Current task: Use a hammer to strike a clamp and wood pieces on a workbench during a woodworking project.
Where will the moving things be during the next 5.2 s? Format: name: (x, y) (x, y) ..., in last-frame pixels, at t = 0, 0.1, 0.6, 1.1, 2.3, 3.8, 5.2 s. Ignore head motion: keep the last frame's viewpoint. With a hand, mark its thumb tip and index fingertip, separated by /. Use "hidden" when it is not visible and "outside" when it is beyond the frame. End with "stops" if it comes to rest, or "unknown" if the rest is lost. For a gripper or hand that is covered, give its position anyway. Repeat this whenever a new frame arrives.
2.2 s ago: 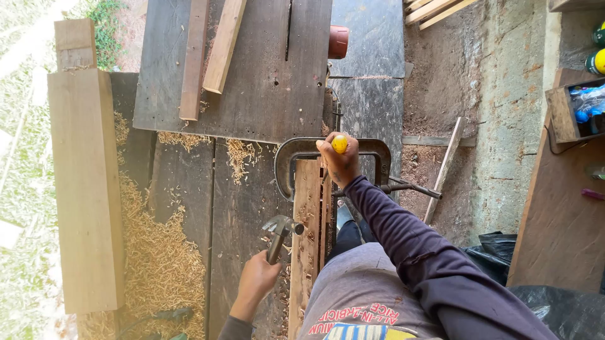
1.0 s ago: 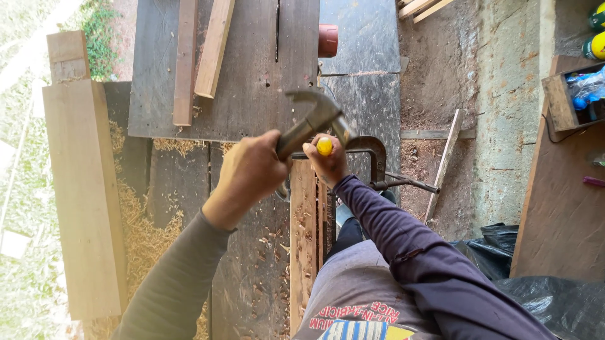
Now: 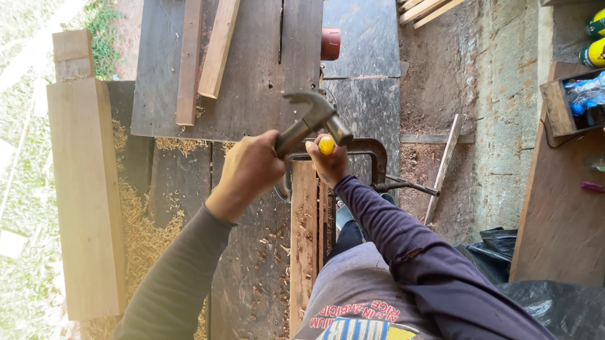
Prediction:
claw hammer: (297, 132) (291, 118) (282, 113) (295, 132) (275, 210) (273, 257) (283, 99)
left hand: (284, 151)/(279, 153) (283, 141)/(276, 139) (276, 135)/(270, 139) (287, 153)/(278, 153) (280, 234)/(273, 235) (274, 280)/(271, 277) (279, 128)/(276, 130)
right hand: (310, 147)/(312, 150) (308, 145)/(313, 151) (309, 142)/(313, 151) (311, 142)/(314, 147) (316, 153)/(322, 163) (312, 133)/(319, 144) (304, 136)/(310, 144)

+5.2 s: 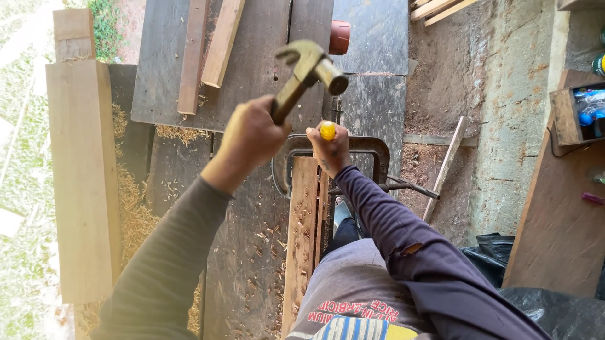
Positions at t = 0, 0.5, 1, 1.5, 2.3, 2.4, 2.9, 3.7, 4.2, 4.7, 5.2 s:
claw hammer: (291, 92) (297, 87) (299, 81) (297, 78) (304, 124) (300, 106) (281, 175) (263, 264) (265, 262) (269, 265) (271, 243)
yellow-handled chisel: (327, 137) (329, 136) (329, 135) (328, 135) (329, 140) (328, 134) (338, 186) (339, 137) stops
left hand: (285, 121)/(281, 123) (290, 115)/(285, 113) (290, 108)/(288, 99) (290, 105)/(285, 97) (288, 140)/(284, 138) (288, 130)/(286, 129) (281, 195)/(277, 199) (268, 286)/(262, 289) (267, 285)/(262, 286) (271, 287)/(264, 288) (273, 264)/(269, 265)
right hand: (309, 131)/(314, 139) (310, 130)/(315, 140) (311, 128)/(316, 138) (310, 130)/(315, 139) (312, 133)/(316, 139) (310, 129)/(314, 137) (322, 179)/(329, 189) (323, 127)/(329, 138) (323, 127)/(330, 137) (323, 126)/(330, 136) (319, 129)/(325, 140)

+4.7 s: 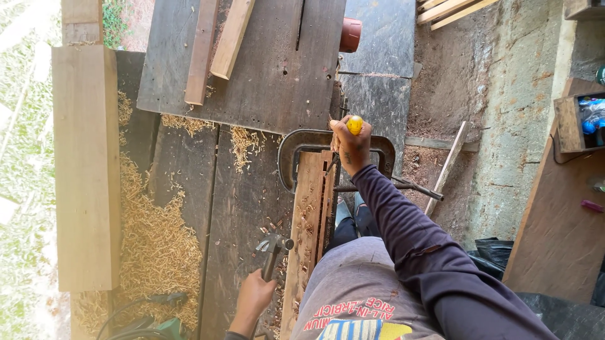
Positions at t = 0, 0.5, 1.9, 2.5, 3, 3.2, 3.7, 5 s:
claw hammer: (271, 260) (274, 238) (324, 129) (320, 110) (317, 110) (315, 121) (314, 135) (256, 263)
yellow-handled chisel: (351, 133) (347, 135) (341, 142) (340, 142) (340, 142) (341, 140) (340, 141) (344, 123)
left hand: (273, 282)/(266, 283) (275, 260)/(271, 260) (306, 142)/(302, 144) (302, 130)/(296, 131) (300, 133)/(298, 132) (303, 139)/(300, 140) (301, 146)/(296, 146) (262, 283)/(255, 283)
right hand: (333, 122)/(339, 133) (329, 125)/(334, 137) (325, 134)/(327, 139) (323, 133)/(327, 139) (323, 135)/(327, 141) (325, 133)/(326, 138) (324, 134)/(327, 140) (326, 113)/(333, 123)

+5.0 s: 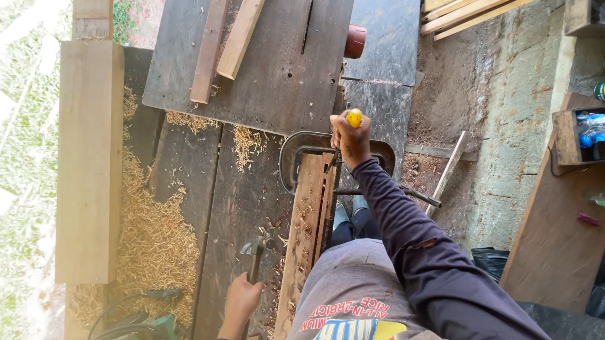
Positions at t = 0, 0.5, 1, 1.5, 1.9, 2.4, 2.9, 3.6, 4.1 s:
claw hammer: (255, 263) (266, 260) (267, 259) (268, 255) (270, 257) (269, 257) (273, 229) (317, 130) (305, 78)
yellow-handled chisel: (351, 127) (349, 130) (349, 130) (349, 131) (348, 131) (349, 132) (349, 134) (344, 137) (342, 137)
left hand: (261, 284)/(254, 283) (269, 282)/(261, 284) (269, 281)/(260, 283) (271, 277)/(264, 277) (271, 280)/(264, 280) (271, 279)/(264, 280) (271, 249)/(266, 252) (303, 150)/(302, 149) (305, 109)/(298, 110)
right hand: (333, 117)/(340, 127) (332, 119)/(339, 132) (332, 120)/(338, 131) (332, 121)/(338, 132) (332, 121)/(338, 132) (332, 121)/(338, 133) (331, 125)/(335, 136) (327, 131)/(328, 136) (324, 128)/(328, 138)

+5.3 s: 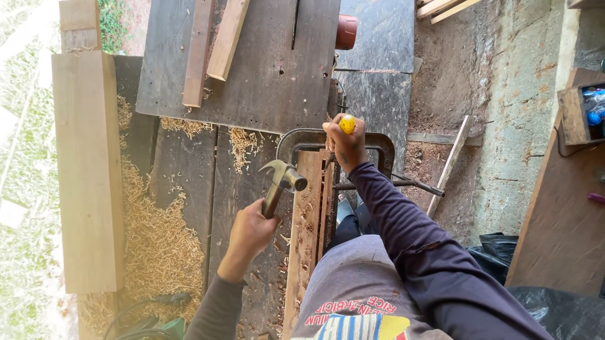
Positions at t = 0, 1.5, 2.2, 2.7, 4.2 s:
claw hammer: (273, 195) (298, 124) (302, 100) (318, 98) (311, 129)
yellow-handled chisel: (344, 132) (338, 139) (335, 142) (338, 142) (338, 139)
left hand: (277, 217)/(272, 215) (292, 148)/(285, 147) (296, 129)/(284, 129) (302, 122)/(293, 118) (289, 150)/(289, 149)
right hand: (327, 124)/(332, 135) (320, 131)/(324, 134) (316, 134)/(321, 143) (320, 131)/(323, 141) (325, 136)/(325, 136)

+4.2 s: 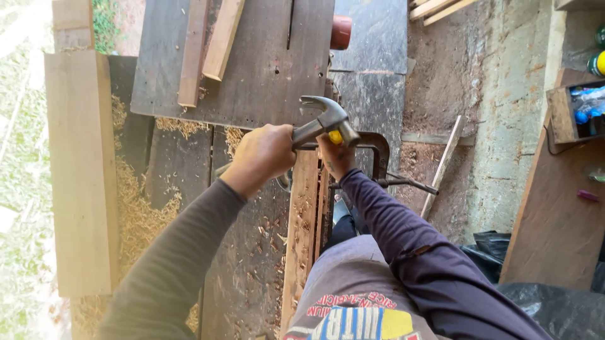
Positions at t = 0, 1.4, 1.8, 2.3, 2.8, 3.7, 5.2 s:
claw hammer: (308, 131) (275, 231) (261, 244) (264, 241) (287, 140) (307, 136) (263, 269)
yellow-handled chisel: (335, 141) (334, 113) (347, 126) (340, 136) (334, 141) (335, 140) (315, 121)
left hand: (286, 152)/(287, 151) (279, 253)/(275, 253) (268, 265)/(264, 266) (270, 262)/(266, 260) (285, 163)/(275, 169) (293, 150)/(289, 152) (277, 290)/(270, 291)
right hand: (321, 138)/(322, 138) (321, 99)/(327, 106) (333, 114)/(340, 122) (324, 126)/(330, 136) (318, 132)/(321, 140) (326, 135)/(322, 136) (306, 109)/(314, 114)

